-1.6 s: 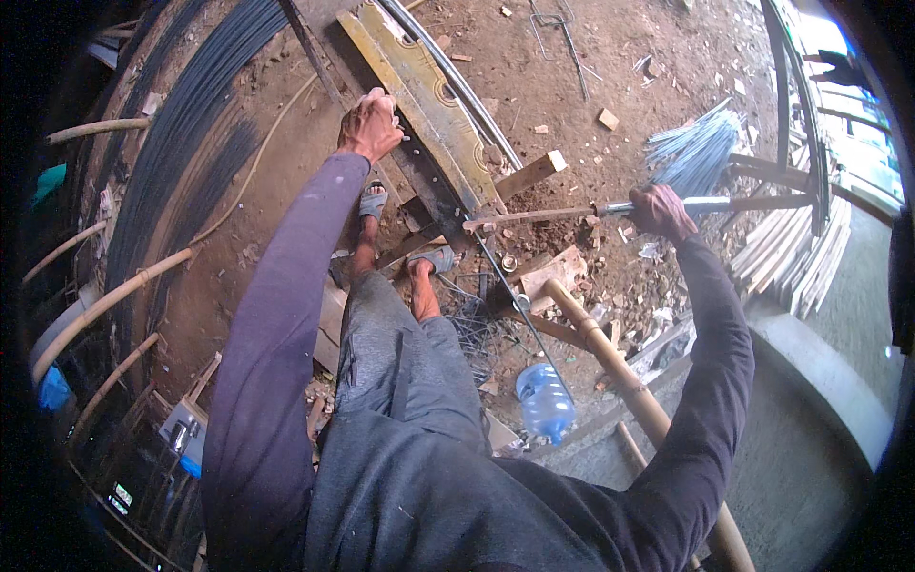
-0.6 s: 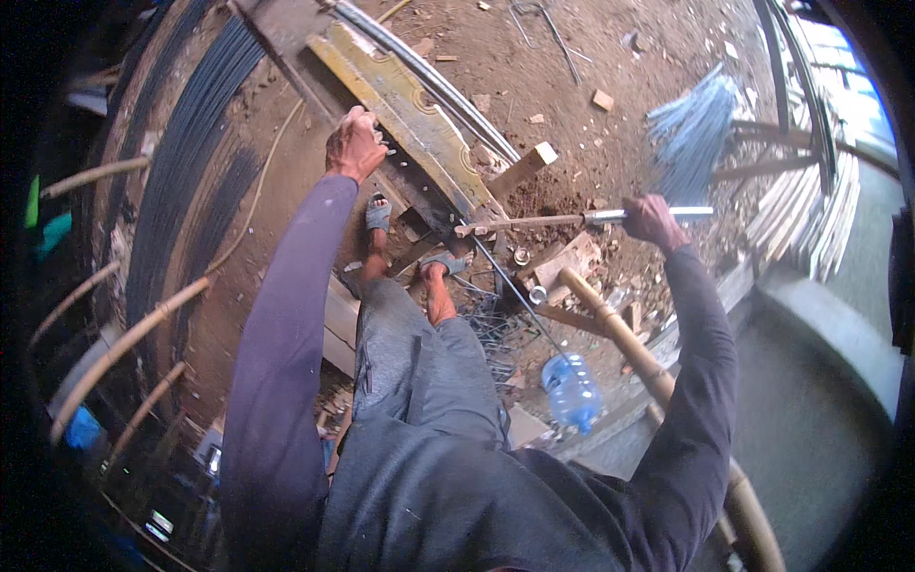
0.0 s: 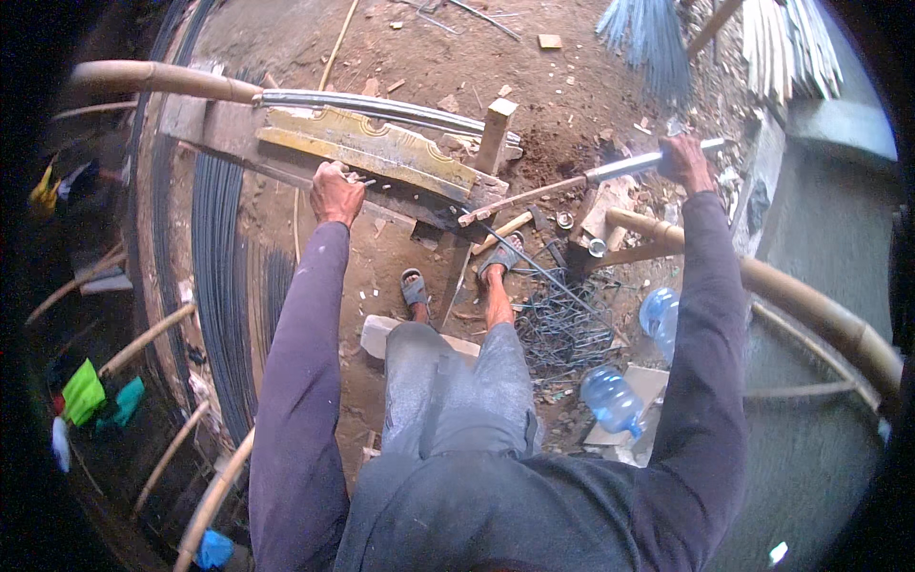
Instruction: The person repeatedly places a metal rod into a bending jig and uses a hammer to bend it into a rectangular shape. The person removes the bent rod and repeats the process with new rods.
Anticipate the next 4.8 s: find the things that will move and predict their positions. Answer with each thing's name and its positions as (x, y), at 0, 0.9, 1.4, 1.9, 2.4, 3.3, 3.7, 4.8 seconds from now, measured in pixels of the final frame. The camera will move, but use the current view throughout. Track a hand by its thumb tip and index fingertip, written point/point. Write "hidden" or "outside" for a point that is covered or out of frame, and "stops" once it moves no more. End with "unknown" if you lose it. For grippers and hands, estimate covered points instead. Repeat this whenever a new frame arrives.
long metal bending lever with pipe handle: (590, 176) (588, 267) (538, 298) (553, 296) (528, 280) (672, 287) (551, 237) (589, 175)
thin steel rod: (483, 225) (483, 229) (460, 224) (466, 229) (443, 264) (306, 353) (347, 324) (438, 191)
left hand: (352, 175)/(345, 172) (467, 401)/(469, 410) (371, 374)/(372, 378) (393, 385)/(392, 386) (376, 444)/(376, 422) (280, 345)/(293, 341) (338, 290)/(353, 295) (348, 230)/(354, 237)
right hand: (665, 160)/(665, 154) (628, 318)/(635, 312) (574, 366)/(575, 371) (578, 371)/(591, 366) (522, 343)/(529, 341) (581, 404)/(590, 371) (511, 391)/(533, 347) (583, 272)/(590, 279)

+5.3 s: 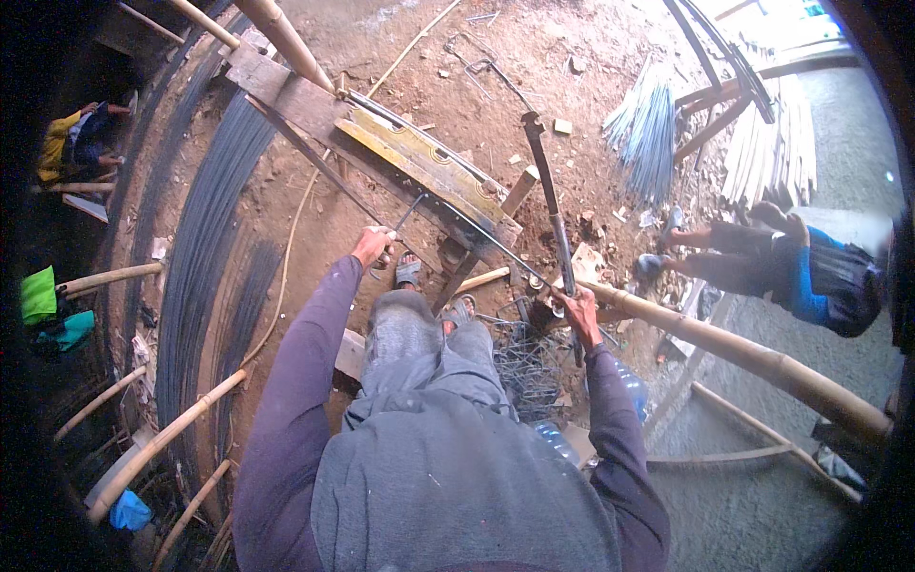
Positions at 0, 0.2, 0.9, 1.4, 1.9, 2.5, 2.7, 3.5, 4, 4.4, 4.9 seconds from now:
long metal bending lever with pipe handle: (559, 233) (557, 230) (562, 252) (592, 231) (579, 208) (574, 202) (575, 204) (574, 210) (572, 214) (577, 220) (571, 293)
thin steel rod: (472, 226) (476, 229) (497, 248) (501, 254) (496, 257) (494, 254) (491, 251) (484, 253) (488, 252) (488, 254) (478, 241)
left hand: (395, 231)/(396, 241) (407, 215)/(406, 230) (420, 200)/(416, 219) (418, 199)/(413, 216) (412, 204)/(402, 227) (412, 203)/(407, 223) (413, 202)/(405, 225) (401, 195)/(396, 213) (407, 198)/(402, 220) (407, 198)/(401, 220) (417, 198)/(407, 220)
right hand: (556, 292)/(560, 295) (558, 291)/(564, 294) (601, 281)/(605, 275) (636, 217)/(636, 212) (620, 181)/(615, 174) (611, 174)/(611, 170) (609, 180)/(609, 175) (608, 186)/(612, 187) (606, 191)/(611, 191) (612, 200)/(616, 200) (608, 295)/(612, 299)

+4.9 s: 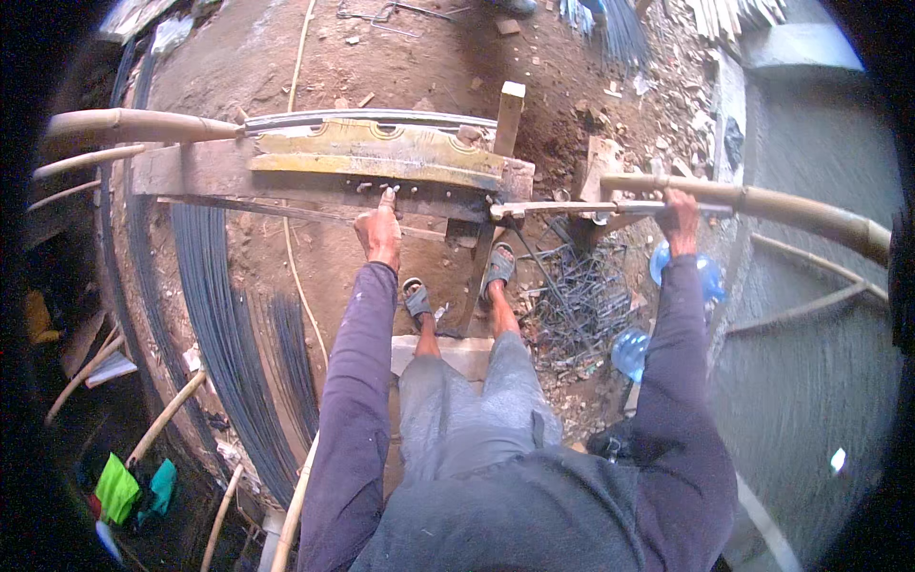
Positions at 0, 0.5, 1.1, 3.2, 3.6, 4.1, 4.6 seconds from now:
long metal bending lever with pipe handle: (615, 207) (599, 256) (582, 272) (489, 331) (567, 297) (485, 133) (494, 152)
thin steel rod: (486, 200) (482, 193) (471, 179) (483, 185) (439, 186) (354, 182) (367, 188)
left hand: (389, 189)/(392, 219) (400, 254)/(389, 254) (465, 335)/(466, 348) (371, 187)/(377, 197) (346, 277)/(368, 292) (376, 277)/(399, 275) (342, 231)/(354, 242)
right hand: (657, 194)/(663, 197) (630, 292)/(635, 284) (618, 300)/(624, 310) (463, 335)/(478, 335) (544, 374)/(536, 348) (541, 185)/(537, 181) (540, 200)/(542, 188)

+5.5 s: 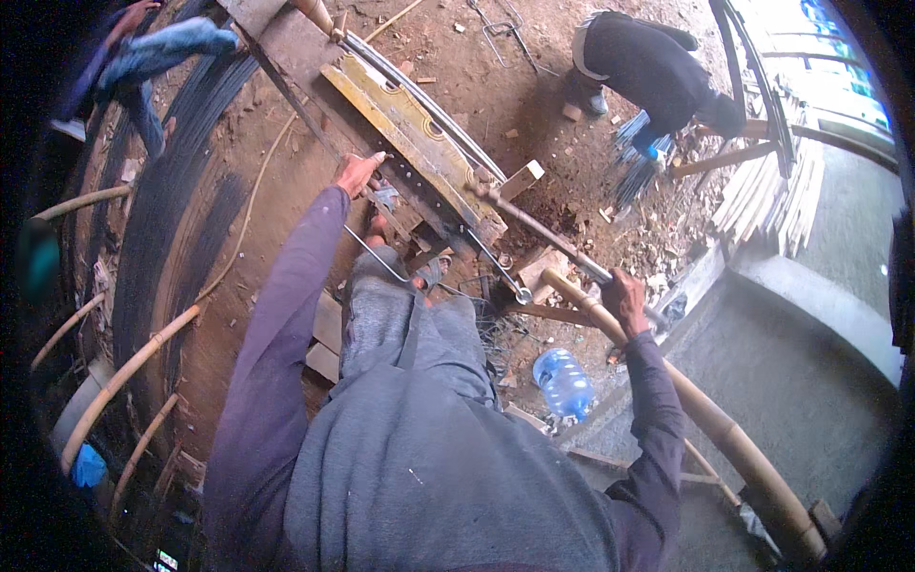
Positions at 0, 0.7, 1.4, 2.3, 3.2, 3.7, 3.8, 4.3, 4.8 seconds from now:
long metal bending lever with pipe handle: (578, 257) (575, 217) (575, 223) (518, 340) (481, 329) (462, 337) (459, 337) (472, 337) (481, 324)
thin steel rod: (389, 160) (385, 158) (387, 153) (403, 158) (418, 168) (426, 163) (425, 161) (431, 163) (427, 195)
left hand: (382, 151)/(377, 168) (379, 155)/(366, 183) (380, 154)/(365, 179) (383, 158)/(373, 169) (391, 250)/(411, 268) (397, 247)/(405, 258) (398, 247)/(406, 259) (391, 232)/(398, 243) (354, 163)/(361, 171)
right hand: (604, 281)/(610, 279) (617, 204)/(616, 201) (616, 218)/(620, 215) (533, 382)/(542, 381) (491, 399)/(502, 398) (474, 404)/(474, 406) (467, 407)/(467, 408) (472, 405)/(481, 408) (457, 382)/(465, 388)

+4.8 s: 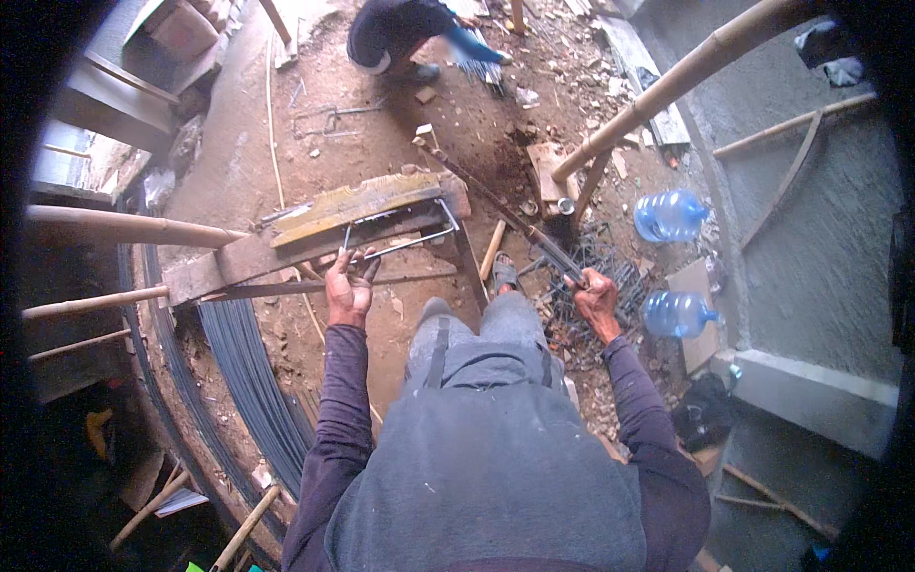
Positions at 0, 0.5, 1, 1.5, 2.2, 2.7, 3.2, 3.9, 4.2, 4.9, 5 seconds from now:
long metal bending lever with pipe handle: (529, 232) (542, 204) (527, 235) (484, 235) (482, 224) (482, 230) (474, 242) (469, 242) (472, 238) (545, 222) (543, 215)
thin steel rod: (395, 214) (402, 219) (360, 169) (345, 161) (344, 155) (348, 145) (347, 140) (338, 151) (351, 149) (400, 208) (405, 199)
left hand: (341, 253)/(349, 252) (347, 234)/(352, 228) (302, 195)/(311, 191) (294, 192)/(302, 184) (330, 168)/(318, 171) (348, 146)/(331, 163) (347, 138)/(332, 157) (382, 126)/(370, 130) (393, 120)/(375, 129) (448, 215)/(427, 182) (455, 210)/(429, 181)
right hand: (570, 281)/(581, 279) (543, 281)/(554, 277) (546, 300)/(558, 303) (502, 288)/(522, 289) (510, 278)/(523, 282) (506, 272)/(522, 289) (492, 289)/(513, 291) (484, 290)/(505, 297) (491, 291)/(510, 302) (544, 284)/(554, 291) (539, 274)/(550, 282)

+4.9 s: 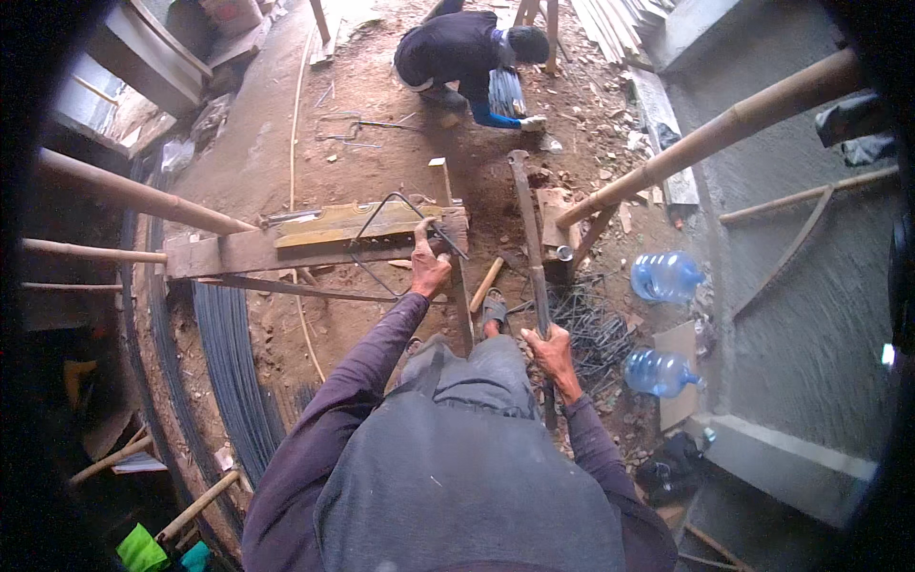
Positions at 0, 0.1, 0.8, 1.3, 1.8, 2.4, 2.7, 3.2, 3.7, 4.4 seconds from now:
long metal bending lever with pipe handle: (536, 272) (535, 265) (429, 201) (447, 243) (471, 232) (474, 256) stops
thin steel rod: (400, 236) (407, 228) (343, 231) (415, 263) (414, 248) (419, 270) (422, 275) (421, 276) (420, 276) (415, 281)
left hand: (445, 251)/(430, 216) (452, 246)/(432, 215) (351, 228)/(300, 224) (405, 261)/(416, 261) (385, 276)/(392, 288) (386, 286)/(392, 296) (385, 285)/(392, 291) (386, 286)/(389, 291) stops
right hand: (525, 331)/(534, 339) (522, 321)/(531, 330) (405, 240)/(408, 246) (428, 274)/(434, 280) (449, 267)/(456, 270) (453, 279)/(461, 286) (455, 278)/(462, 286) (455, 276)/(460, 285) (453, 275)/(459, 284) (449, 278)/(455, 287)

